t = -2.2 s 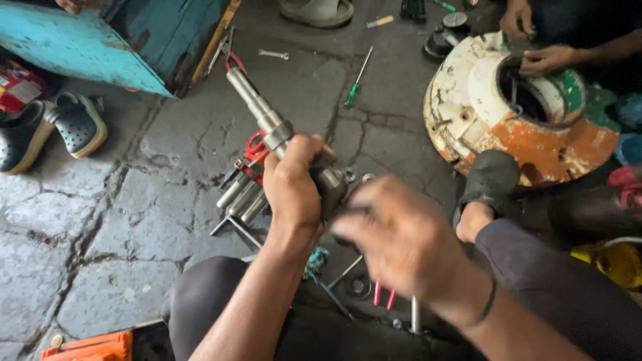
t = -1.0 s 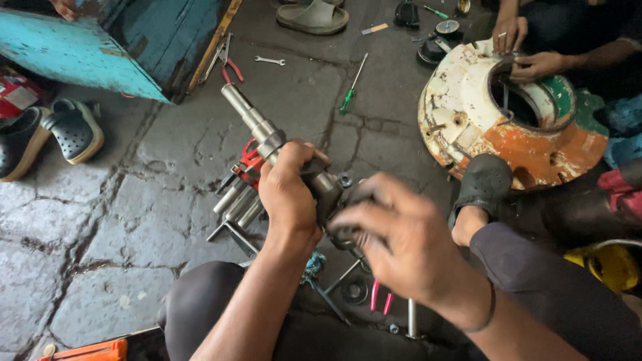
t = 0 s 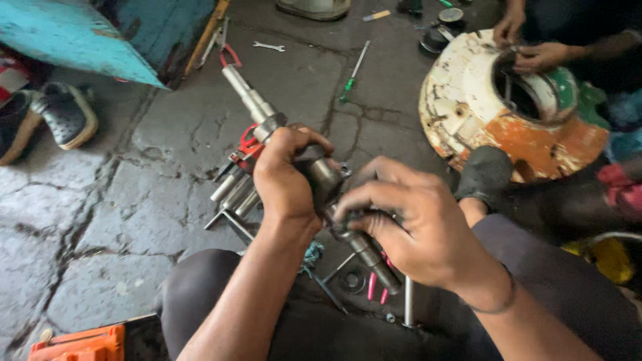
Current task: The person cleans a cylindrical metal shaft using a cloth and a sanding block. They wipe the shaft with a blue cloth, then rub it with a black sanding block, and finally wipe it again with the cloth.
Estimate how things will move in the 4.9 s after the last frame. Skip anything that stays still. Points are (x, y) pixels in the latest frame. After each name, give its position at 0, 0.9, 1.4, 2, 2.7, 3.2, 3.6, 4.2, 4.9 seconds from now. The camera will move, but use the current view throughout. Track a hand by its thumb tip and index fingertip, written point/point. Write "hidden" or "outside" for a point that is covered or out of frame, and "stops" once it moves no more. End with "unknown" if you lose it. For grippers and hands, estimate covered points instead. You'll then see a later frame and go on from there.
small black sanding block: (363, 213) (374, 198) (371, 199) (369, 207) (364, 203) (360, 202) (358, 204) (370, 192) (384, 179)
left hand: (296, 133)/(316, 137) (287, 130)/(313, 138) (288, 132)/(316, 141) (290, 134)/(320, 143) (298, 135)/(326, 142) (307, 137)/(333, 142) (307, 137)/(328, 142) (280, 140)/(316, 142) (286, 126)/(299, 145)
right hand: (353, 213)/(340, 205) (377, 208)/(360, 194) (372, 208)/(361, 205) (374, 208)/(358, 212) (372, 222)/(349, 216) (380, 225)/(346, 218) (383, 224)/(352, 212) (366, 204)/(351, 212) (375, 186)/(380, 172)

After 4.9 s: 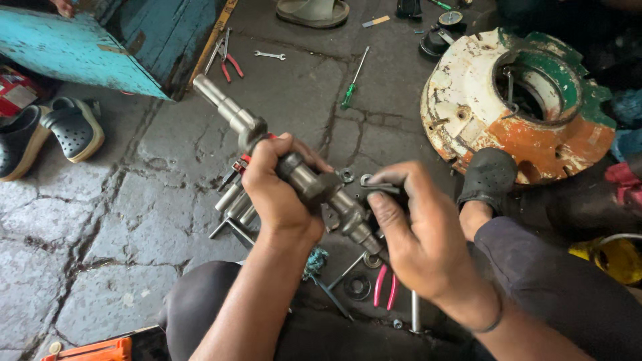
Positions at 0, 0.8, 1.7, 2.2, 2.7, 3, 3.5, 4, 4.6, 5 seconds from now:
steel crankshaft: (298, 174) (304, 167) (306, 164) (306, 168) (303, 172) (307, 176) (308, 172) (310, 173) (301, 171) (303, 174)
small black sanding block: (381, 189) (347, 198) (367, 191) (363, 190) (360, 193) (358, 195) (354, 198) (358, 198) (364, 200) (364, 197)
left hand: (283, 137)/(296, 156) (292, 127)/(297, 140) (294, 129)/(304, 140) (293, 133)/(298, 144) (296, 134)/(298, 151) (293, 132)/(294, 148) (296, 128)/(306, 136) (297, 129)/(307, 135) (292, 130)/(296, 139) (288, 130)/(288, 149)
right hand: (372, 196)/(377, 181) (367, 218)/(347, 201) (376, 200)/(350, 187) (384, 206)/(356, 189) (386, 220)/(357, 201) (341, 215)/(321, 204) (371, 208)/(344, 201) (379, 210)/(351, 203) (379, 207)/(360, 201) (375, 203)/(345, 191)

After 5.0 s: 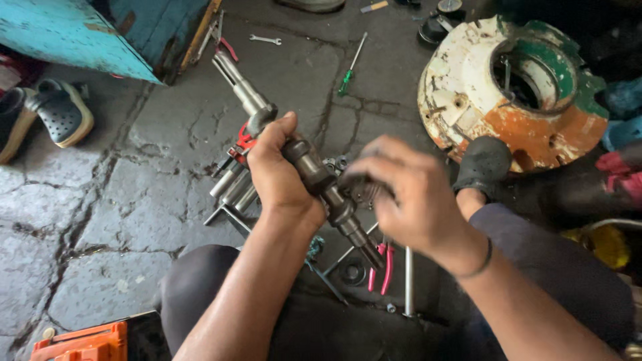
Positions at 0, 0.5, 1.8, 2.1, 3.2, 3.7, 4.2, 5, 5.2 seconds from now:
steel crankshaft: (300, 160) (299, 164) (285, 165) (290, 162) (296, 156) (294, 154) (294, 151) (287, 158) (287, 152)
small black sanding block: (361, 183) (367, 184) (361, 196) (360, 203) hidden hidden (356, 191) hidden hidden
left hand: (284, 116)/(284, 135) (285, 127)/(294, 157) (266, 123)/(291, 151) (281, 126)/(301, 151) (280, 130)/(299, 150) (280, 131)/(295, 149) (291, 131)/(299, 148) (279, 130)/(296, 148) (278, 127)/(293, 148)
right hand: (373, 188)/(342, 176) (365, 186)/(339, 177) (369, 200)/(359, 194) (374, 202)/(348, 195) (373, 203)/(343, 197) (373, 192)/(343, 182) (371, 199)/(341, 188) (373, 207)/(350, 200) (377, 193)/(346, 182)

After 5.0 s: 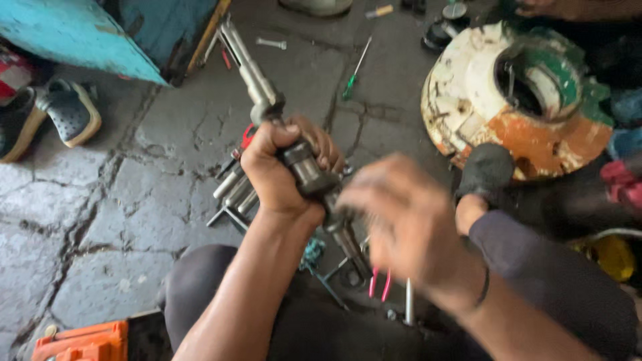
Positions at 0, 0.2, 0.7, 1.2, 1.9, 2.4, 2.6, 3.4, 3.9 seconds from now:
left hand: (291, 129)/(307, 148) (290, 126)/(305, 147) (285, 126)/(304, 147) (281, 126)/(301, 147) (280, 122)/(301, 149) (280, 123)/(302, 147) (283, 122)/(303, 144) (296, 122)/(302, 126) (302, 124)/(313, 125)
right hand: (384, 208)/(360, 201) (388, 194)/(357, 183) (385, 205)/(360, 196) (375, 205)/(355, 201) (381, 194)/(359, 184) (383, 196)/(354, 186) (373, 180)/(346, 174) (382, 196)/(357, 184) (386, 187)/(363, 183)

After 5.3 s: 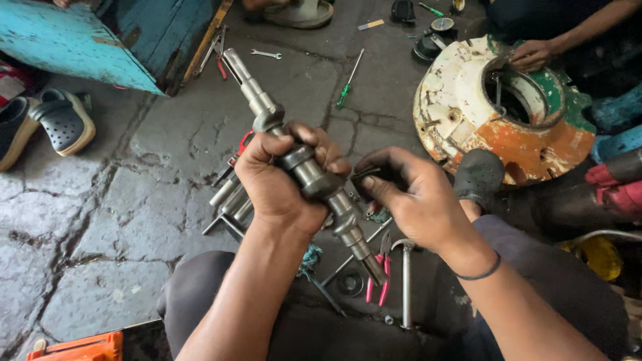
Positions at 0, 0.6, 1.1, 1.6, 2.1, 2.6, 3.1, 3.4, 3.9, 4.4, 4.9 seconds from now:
steel crankshaft: (304, 167) (293, 170) (310, 155) (308, 163) (321, 169) (317, 171) (316, 169) (309, 167) (306, 155) (308, 163) (312, 157)
small black sanding block: (369, 174) (343, 262) (385, 200) (392, 166) (373, 179) (358, 185) (366, 183) hidden hidden hidden (373, 182)
left hand: (280, 142)/(303, 143) (262, 123)/(289, 141) (308, 110)/(328, 132) (305, 117)/(317, 128) (313, 126)/(320, 138) (323, 144)/(318, 144) (321, 147)/(315, 143) (317, 150)/(311, 143) (314, 142)/(308, 138) (314, 145)/(313, 139) (316, 143)/(316, 131)
right hand: (369, 186)/(361, 177) (364, 195)/(340, 221) (344, 217)/(367, 187) (392, 172)/(386, 158) (366, 185)/(366, 174) (368, 190)/(350, 175) (380, 192)/(351, 176) (381, 203)/(354, 189) (376, 199)/(356, 191) (388, 194)/(357, 182) (374, 191)/(362, 182)

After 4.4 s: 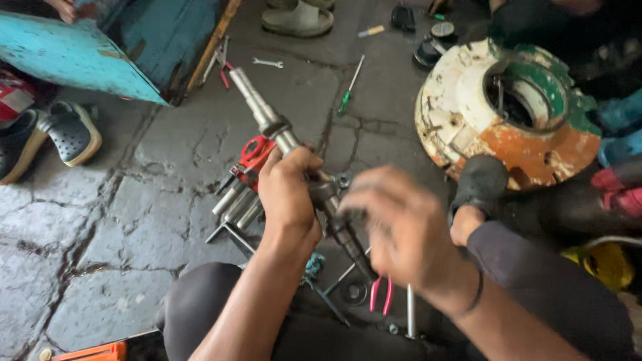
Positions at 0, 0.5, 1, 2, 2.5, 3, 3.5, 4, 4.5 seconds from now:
steel crankshaft: (307, 175) (311, 170) (306, 167) (305, 155) (303, 155) (306, 159) (304, 164) stops
small black sanding block: hidden (372, 193) (366, 197) (361, 195) (359, 195) (365, 186) (358, 193) stops
right hand: (385, 206)/(354, 195) (373, 202)/(361, 194) (380, 205)/(361, 196) (379, 208)/(354, 190) (380, 204)/(355, 191) (380, 194)/(358, 179) (386, 209)/(357, 190) (380, 207)/(353, 192) (382, 202)/(351, 184)

